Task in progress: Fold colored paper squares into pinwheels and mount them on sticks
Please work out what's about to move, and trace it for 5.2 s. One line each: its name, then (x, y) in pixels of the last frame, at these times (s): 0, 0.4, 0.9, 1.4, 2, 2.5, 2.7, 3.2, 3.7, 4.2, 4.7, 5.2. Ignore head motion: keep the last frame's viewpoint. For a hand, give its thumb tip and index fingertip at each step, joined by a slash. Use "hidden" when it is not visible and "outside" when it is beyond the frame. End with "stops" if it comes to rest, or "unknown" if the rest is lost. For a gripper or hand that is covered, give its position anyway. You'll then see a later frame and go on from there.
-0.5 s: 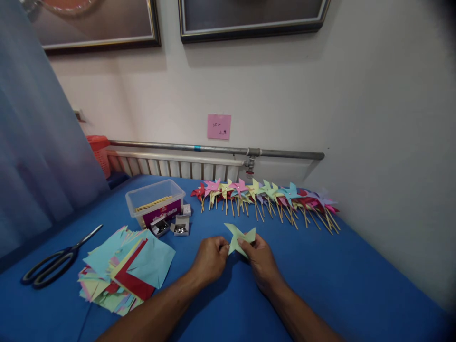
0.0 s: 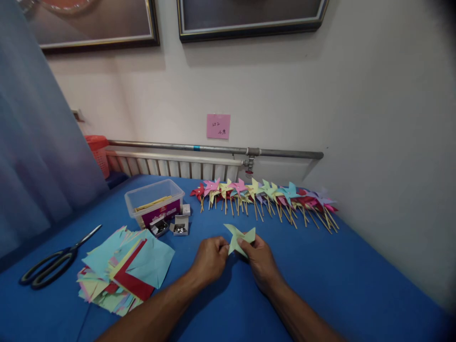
light green paper pinwheel on a stick: (239, 239) (239, 239) (234, 233) (225, 220) (220, 216) (225, 212) (228, 211) (237, 213) (251, 215) (246, 212) (229, 184) (229, 185)
left hand: (226, 246)/(228, 254) (227, 246)/(229, 255) (228, 243)/(226, 247) (227, 234)/(223, 236) (223, 229)/(219, 234) (230, 237)/(225, 240) (230, 242)/(226, 248) (227, 245)/(227, 255) (231, 251)/(232, 258) (227, 245)/(229, 251) (221, 207)/(222, 209) (223, 208)/(222, 210)
right hand: (238, 236)/(238, 234) (238, 235)/(239, 235) (242, 231)/(241, 231) (221, 254)/(224, 264) (221, 263)/(221, 270) (227, 254)/(228, 262) (228, 251)/(230, 260) (233, 244)/(231, 251) (238, 237)/(238, 246) (237, 238)/(234, 246) (234, 241)/(232, 249) (234, 241)/(233, 250)

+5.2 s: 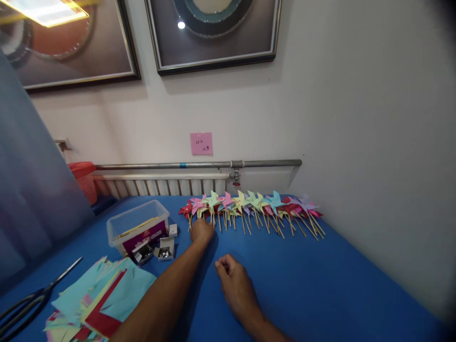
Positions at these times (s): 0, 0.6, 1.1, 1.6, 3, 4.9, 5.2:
light blue pinwheel paper: (128, 294) (128, 294) (128, 294) (128, 294) (202, 257) (220, 265) (221, 263)
left hand: (210, 225)/(209, 226) (212, 265)/(212, 268) (211, 265)/(212, 269) (163, 291)/(167, 292) (195, 256)/(192, 260) (209, 267)/(215, 270) (211, 265)/(212, 267)
right hand: (217, 260)/(217, 270) (215, 260)/(219, 275) (215, 260)/(221, 278) (213, 261)/(221, 279) (223, 249)/(208, 254) (219, 254)/(215, 262) (216, 258)/(216, 258)

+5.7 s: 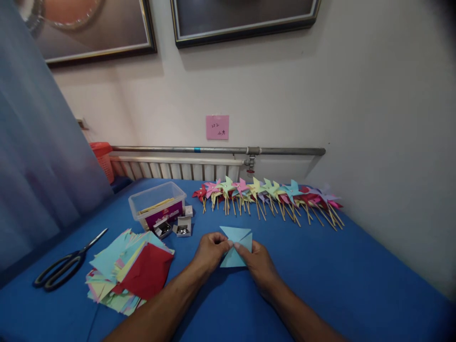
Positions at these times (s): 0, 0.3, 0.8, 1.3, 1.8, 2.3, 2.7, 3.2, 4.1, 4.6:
light blue pinwheel paper: (236, 246) (236, 246) (235, 249) (233, 250) (231, 253) (234, 252) (233, 255) (234, 255) stops

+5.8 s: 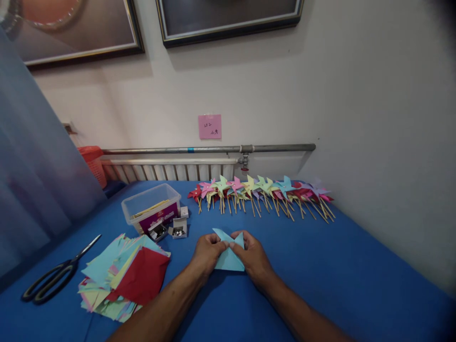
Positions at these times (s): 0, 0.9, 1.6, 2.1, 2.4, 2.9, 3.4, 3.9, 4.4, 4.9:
light blue pinwheel paper: (229, 251) (219, 242) (223, 249) (226, 249) (227, 249) (227, 250) (228, 251) (225, 248) stops
left hand: (233, 242)/(222, 245) (220, 234)/(210, 238) (227, 239)/(219, 242) (230, 240)/(221, 244) (230, 240)/(222, 244) (230, 240)/(222, 245) (231, 241)/(222, 246) (228, 238)/(219, 243) stops
right hand: (229, 242)/(231, 237) (230, 242)/(227, 239) (229, 241)/(235, 251) (228, 241)/(230, 228) (228, 240)/(230, 232) (228, 241)/(230, 230) (228, 243)/(228, 232) (228, 238)/(231, 227) (227, 238)/(232, 248) (229, 236)/(235, 249)

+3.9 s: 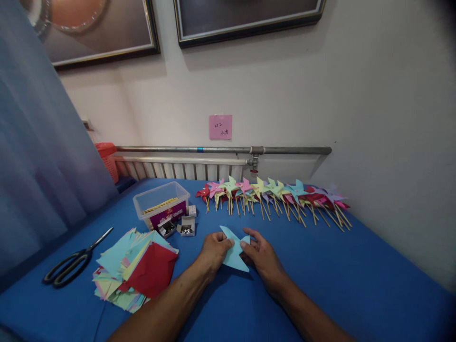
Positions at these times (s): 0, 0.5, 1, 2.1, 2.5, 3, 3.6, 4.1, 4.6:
light blue pinwheel paper: (234, 249) (235, 246) (237, 246) (238, 250) (230, 241) (230, 236) (235, 239) (237, 241) (238, 245)
left hand: (238, 240)/(229, 244) (237, 237)/(226, 243) (240, 238)/(227, 243) (241, 242)/(233, 244) (231, 232)/(222, 237) (234, 233)/(227, 237) (239, 237)/(232, 242) (241, 239)/(233, 244) (243, 242)/(236, 245)
right hand: (239, 239)/(241, 229) (238, 239)/(241, 249) (240, 238)/(245, 251) (238, 240)/(238, 246) (237, 250)/(239, 232) (238, 245)/(234, 249) (240, 243)/(245, 255) (240, 244)/(249, 254) (239, 241)/(241, 234)

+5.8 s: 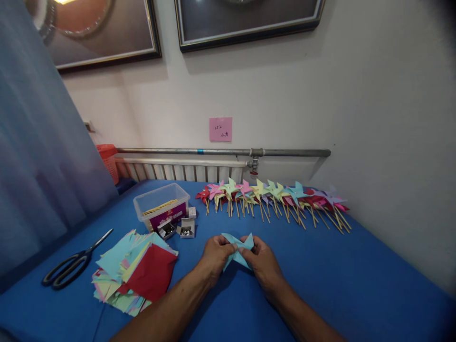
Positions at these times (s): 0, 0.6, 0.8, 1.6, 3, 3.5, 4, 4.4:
left hand: (242, 245)/(235, 246) (241, 246)/(236, 247) (243, 246)/(236, 247) (187, 229)/(185, 232) (190, 228)/(189, 229) (189, 231)/(189, 233) stops

